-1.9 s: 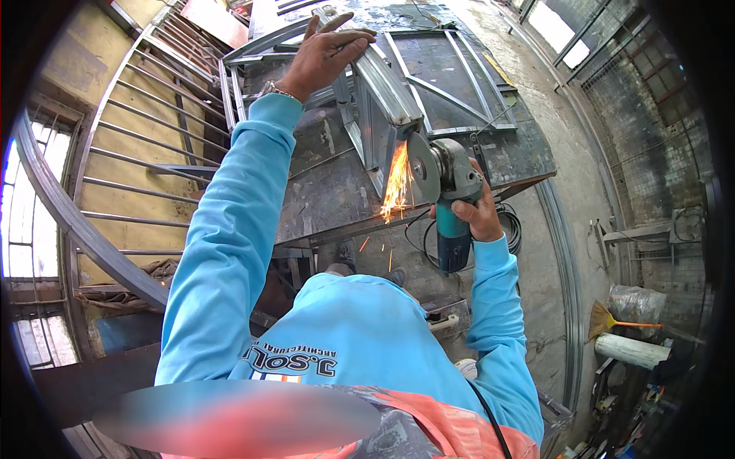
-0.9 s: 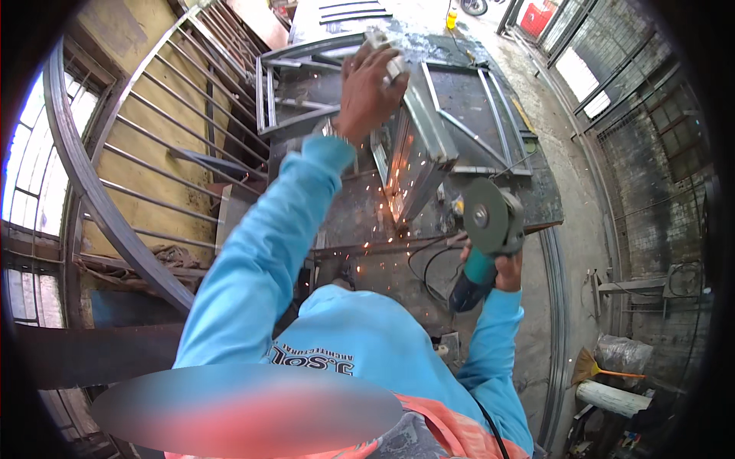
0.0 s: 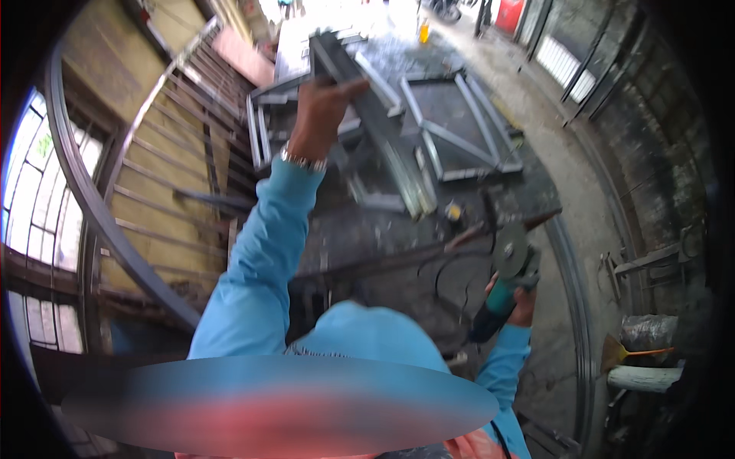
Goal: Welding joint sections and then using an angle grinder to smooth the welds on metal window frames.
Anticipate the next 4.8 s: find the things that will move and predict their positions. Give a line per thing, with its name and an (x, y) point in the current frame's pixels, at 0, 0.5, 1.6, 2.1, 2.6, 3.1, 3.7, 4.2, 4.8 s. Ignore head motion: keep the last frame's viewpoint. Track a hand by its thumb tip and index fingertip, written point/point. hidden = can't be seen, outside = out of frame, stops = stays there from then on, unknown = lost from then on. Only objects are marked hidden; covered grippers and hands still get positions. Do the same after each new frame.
teal angle grinder: (508, 285) (514, 285) (437, 277) (436, 274) (439, 270) (442, 267) (440, 268) (457, 288) (469, 270)
pair of stacked rectangular steel window frames: (370, 138) (338, 192) (345, 208) (347, 209) (344, 201) (346, 206) (345, 204) (347, 205) (339, 199)
left hand: (366, 91)/(367, 87) (406, 244)/(399, 238) (331, 173)/(334, 177) (333, 174)/(337, 174) (338, 174)/(340, 173) (339, 172)/(343, 173) (338, 172)/(343, 171) (339, 173)/(342, 173) (344, 182)/(347, 183)
right hand: (519, 288)/(512, 262) (530, 289)/(513, 267) (437, 279)/(427, 250) (438, 276)/(426, 246) (438, 274)/(428, 242) (439, 272)/(430, 238) (439, 270)/(431, 237) (460, 290)/(450, 265) (484, 264)/(463, 256)

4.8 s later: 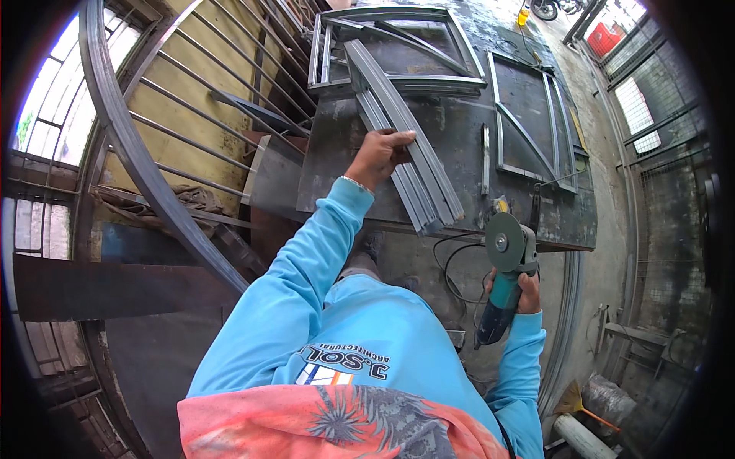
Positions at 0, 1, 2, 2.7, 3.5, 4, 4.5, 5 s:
teal angle grinder: (506, 275) (487, 262) (468, 230) (462, 194) (457, 191) (458, 193) (460, 178) (460, 178)
pair of stacked rectangular steel window frames: (399, 147) (382, 158) (366, 154) (356, 151) (322, 182) (329, 176) (338, 154) (417, 160)
left hand: (411, 132)/(413, 133) (346, 118)/(356, 117) (343, 124)/(351, 135) (323, 143)/(323, 152) (275, 203)/(271, 196) (280, 193)/(276, 187) (283, 190)/(276, 173) (369, 177)/(370, 176)
right hand: (526, 278)/(504, 257) (496, 265)/(477, 255) (483, 225)/(460, 226) (483, 187)/(453, 188) (442, 222)/(450, 228) (440, 226)/(459, 229) (408, 197)/(417, 186) (470, 180)/(467, 170)

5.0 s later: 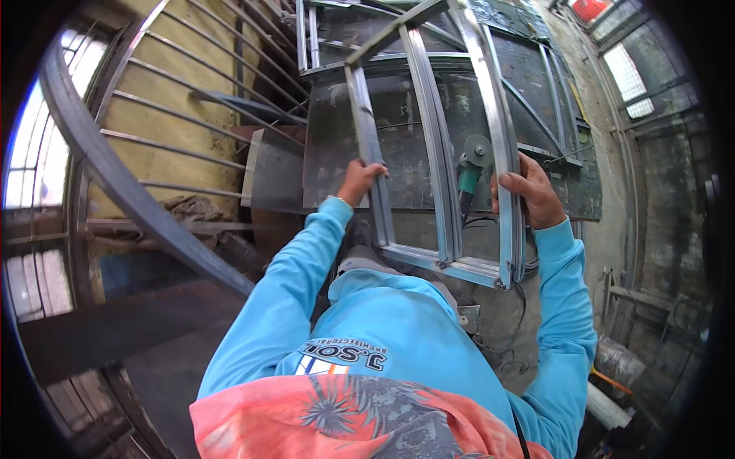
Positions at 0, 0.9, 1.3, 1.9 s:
pair of stacked rectangular steel window frames: (434, 149) (370, 135) (410, 136) (410, 138)
left hand: (379, 167)/(379, 166) (372, 121)/(376, 131) (401, 107)/(410, 128) (407, 112)/(409, 133)
right hand: (502, 177)/(492, 163) (406, 133)/(417, 142) (409, 136)/(412, 146) (419, 137)/(428, 152)

